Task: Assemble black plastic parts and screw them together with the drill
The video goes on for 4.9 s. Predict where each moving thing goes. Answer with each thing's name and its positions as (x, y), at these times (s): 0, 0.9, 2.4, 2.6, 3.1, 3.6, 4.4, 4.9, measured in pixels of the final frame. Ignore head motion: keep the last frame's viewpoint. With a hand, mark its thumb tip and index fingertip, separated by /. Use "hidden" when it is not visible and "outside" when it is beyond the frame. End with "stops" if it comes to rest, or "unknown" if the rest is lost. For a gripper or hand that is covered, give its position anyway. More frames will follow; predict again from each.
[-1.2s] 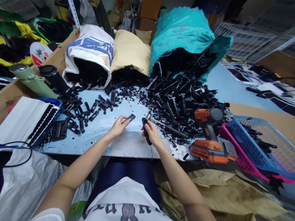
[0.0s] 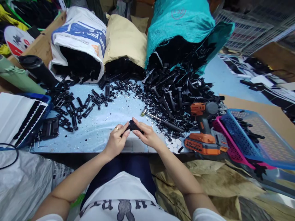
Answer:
black plastic channel bar: (134, 126) (127, 123) (121, 138) (123, 137) (123, 137) (123, 137) (120, 136) (121, 136)
short black plastic link: (128, 128) (124, 124) hidden (116, 144) (116, 144) (116, 144) (116, 143) hidden
left hand: (127, 130)/(130, 121) (122, 126)/(124, 117) (131, 147)/(129, 137) (134, 131)/(134, 121) (119, 102)/(121, 100) (110, 134)/(110, 132) (110, 138)/(113, 135) (133, 145)/(132, 133)
right hand: (136, 130)/(133, 116) (125, 130)/(125, 116) (137, 143)/(140, 138) (138, 144)/(142, 140) (144, 98)/(143, 97) (141, 103)/(138, 101) (133, 135)/(135, 134) (131, 136)/(133, 136)

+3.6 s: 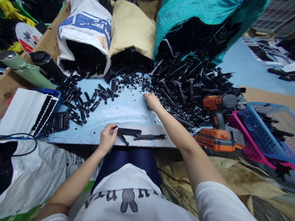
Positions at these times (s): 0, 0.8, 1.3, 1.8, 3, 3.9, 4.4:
black plastic channel bar: (130, 131) (127, 131) (127, 131) (131, 133) (134, 116) (121, 110) (121, 110)
pale yellow sack: (132, 34) (132, 34) (132, 34) (132, 34) (132, 34) (127, 31) (125, 32)
left hand: (117, 129)/(117, 127) (117, 133)/(120, 130) (139, 141)/(139, 129) (140, 140)/(137, 131) (135, 122)/(131, 110) (105, 133)/(103, 126) (98, 116)/(93, 110)
right hand: (148, 99)/(145, 96) (139, 131)/(141, 129) (138, 132)/(140, 132) (144, 140)/(140, 132) (126, 98)/(124, 96) (141, 24)/(147, 25) (136, 34)/(144, 33)

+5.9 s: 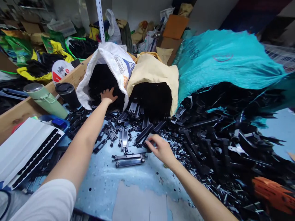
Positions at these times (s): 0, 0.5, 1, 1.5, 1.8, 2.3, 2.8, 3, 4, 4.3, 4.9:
black plastic channel bar: hidden (136, 116) (152, 198) outside (146, 217) outside (153, 209) outside outside outside outside
short black plastic link: hidden (104, 110) (123, 192) (122, 201) (123, 203) (134, 210) (129, 203) (137, 210) outside outside hidden
left hand: (118, 96)/(114, 88) (104, 117)/(101, 114) (121, 201)/(121, 195) (127, 216)/(123, 205) (127, 217)/(125, 205) outside/(137, 202) (132, 216)/(132, 195) outside/(140, 200) outside outside (134, 214)/(148, 210)
right hand: (148, 142)/(148, 142) (135, 112)/(139, 110) (164, 208)/(157, 195) outside/(135, 197) (142, 215)/(143, 194) outside/(141, 208) (149, 208)/(151, 188) (152, 217)/(145, 189) outside outside (201, 162)/(198, 157)

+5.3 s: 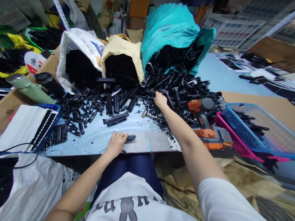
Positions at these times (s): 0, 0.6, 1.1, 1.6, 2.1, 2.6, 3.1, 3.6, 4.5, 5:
black plastic channel bar: (128, 138) (129, 135) (123, 138) (120, 140) (130, 139) (130, 139) (130, 139) (130, 138) (133, 143) (124, 144)
long black plastic arm: hidden (134, 148) (139, 148) (139, 143) (144, 143) (148, 144) (148, 144) (149, 142) (147, 144) (138, 144)
left hand: (124, 140)/(129, 135) (126, 127)/(127, 127) (136, 145)/(133, 134) (133, 147)/(131, 138) (141, 123)/(141, 119) (130, 122)/(128, 122) (120, 137)/(120, 138) (137, 150)/(134, 136) (132, 143)/(129, 142) (123, 137)/(117, 142)
right hand: (156, 96)/(157, 93) (138, 142)/(131, 137) (145, 150)/(144, 146) (140, 145)/(142, 143) (147, 147)/(147, 142) (155, 114)/(157, 112) (142, 131)/(143, 132) (142, 142)/(138, 138) (144, 148)/(151, 143) (132, 150)/(140, 141)

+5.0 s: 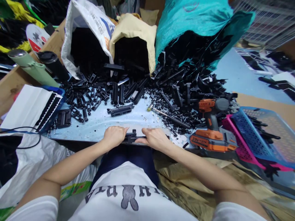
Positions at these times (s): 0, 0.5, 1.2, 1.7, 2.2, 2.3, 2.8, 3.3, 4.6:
black plastic channel bar: (128, 136) (127, 135) (124, 127) (127, 109) (126, 112) stops
black plastic channel bar: hidden hidden hidden (146, 90) (143, 120) (140, 128) (143, 136) (140, 132) (130, 129)
short black plastic link: hidden hidden hidden hidden (98, 106) (103, 111) (123, 126) (131, 127) hidden
left hand: (127, 129)/(120, 133) (126, 129)/(120, 133) (129, 133)/(125, 120) (136, 116)/(138, 105) (106, 108)/(103, 103) (109, 111)/(106, 106) (125, 127)/(126, 120) (132, 129)/(134, 121) (127, 130)/(131, 126)
right hand: (135, 143)/(144, 135) (140, 145)/(147, 137) (124, 113)/(126, 109) (145, 87)/(146, 92) (143, 123)/(141, 115) (142, 134)/(137, 126) (138, 130)/(151, 119) (139, 127)/(138, 119) (153, 121)/(148, 119)

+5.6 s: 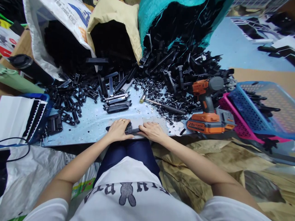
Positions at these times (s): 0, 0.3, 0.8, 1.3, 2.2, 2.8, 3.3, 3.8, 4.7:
black plastic channel bar: (119, 128) (118, 128) (128, 125) (128, 125) (127, 125) (128, 126) (127, 126) (126, 126) (136, 162)
long black plastic arm: (136, 131) (135, 129) (142, 129) (147, 129) (147, 129) (148, 130) (145, 128) (148, 127) (148, 168)
left hand: (133, 135)/(131, 123) (132, 132)/(130, 124) (140, 97)/(141, 93) (128, 101)/(128, 101) (115, 129)/(118, 126) (138, 133)/(135, 124) (138, 132)/(135, 124) (122, 133)/(121, 136) (132, 144)/(129, 140)
right hand: (138, 133)/(140, 129) (137, 130)/(139, 126) (144, 131)/(145, 127) (158, 92)/(156, 89) (138, 124)/(136, 124) (140, 132)/(137, 123) (142, 131)/(137, 125) (117, 132)/(111, 127) (151, 155)/(151, 151)

